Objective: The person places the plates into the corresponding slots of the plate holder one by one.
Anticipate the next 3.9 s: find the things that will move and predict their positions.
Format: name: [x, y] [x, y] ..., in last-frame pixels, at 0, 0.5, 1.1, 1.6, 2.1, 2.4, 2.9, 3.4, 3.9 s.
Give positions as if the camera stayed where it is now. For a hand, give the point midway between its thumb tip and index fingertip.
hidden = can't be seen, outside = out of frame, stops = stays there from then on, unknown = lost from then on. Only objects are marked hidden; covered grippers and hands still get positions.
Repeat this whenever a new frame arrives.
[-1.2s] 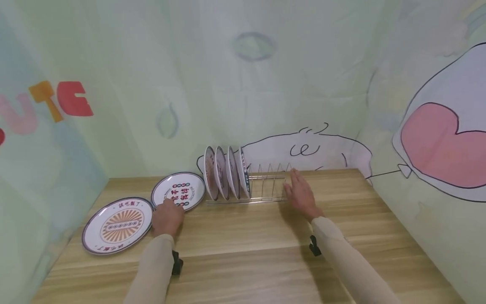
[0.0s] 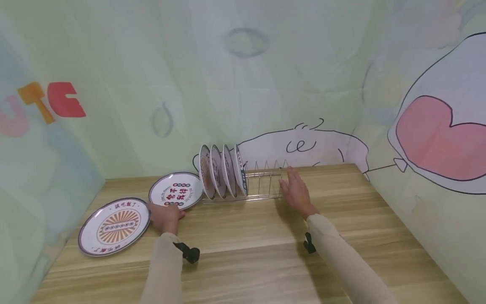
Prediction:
white plate with red characters: [175, 192] [174, 188] [182, 140] [246, 146] [252, 171] hidden hidden hidden hidden
left hand: [153, 204] [146, 188] [151, 127] [227, 127] [239, 138] [242, 144] [243, 153] stops

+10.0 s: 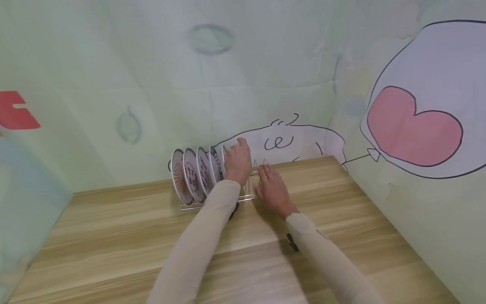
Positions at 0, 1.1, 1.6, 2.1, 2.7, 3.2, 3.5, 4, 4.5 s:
plate with orange sunburst: [241, 173] [250, 177] [249, 180] [243, 177] stops
left hand: [233, 147] [237, 149] [232, 152] [234, 151] [236, 151] [211, 150] [194, 161] [190, 164] [190, 164]

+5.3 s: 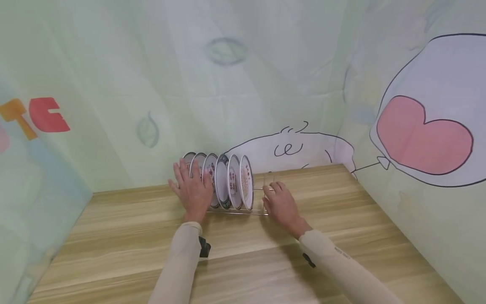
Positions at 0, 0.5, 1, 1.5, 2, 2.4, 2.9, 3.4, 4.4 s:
white plate with red characters: [234, 182] [234, 183] [231, 184] [231, 184] [230, 185] [225, 187] [223, 187] [220, 185] [238, 181]
plate with orange sunburst: [246, 182] [245, 184] [243, 185] [240, 184] [240, 186] [238, 193] [236, 197] [233, 201] [233, 210]
wire rack with plates: [229, 191] [229, 192] [228, 194] [225, 194] [225, 195] [223, 199] [224, 200] [223, 201] [225, 204]
left hand: [193, 164] [193, 162] [192, 161] [196, 160] [197, 160] [197, 160] [201, 160] [198, 158] [221, 170]
right hand: [254, 192] [252, 197] [247, 192] [243, 184] [243, 189] [241, 199] [235, 217] [230, 216] [223, 227]

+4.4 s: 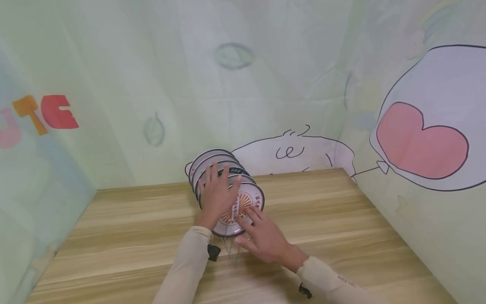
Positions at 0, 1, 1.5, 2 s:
right hand: [226, 225] [209, 236] [212, 228] [212, 225]

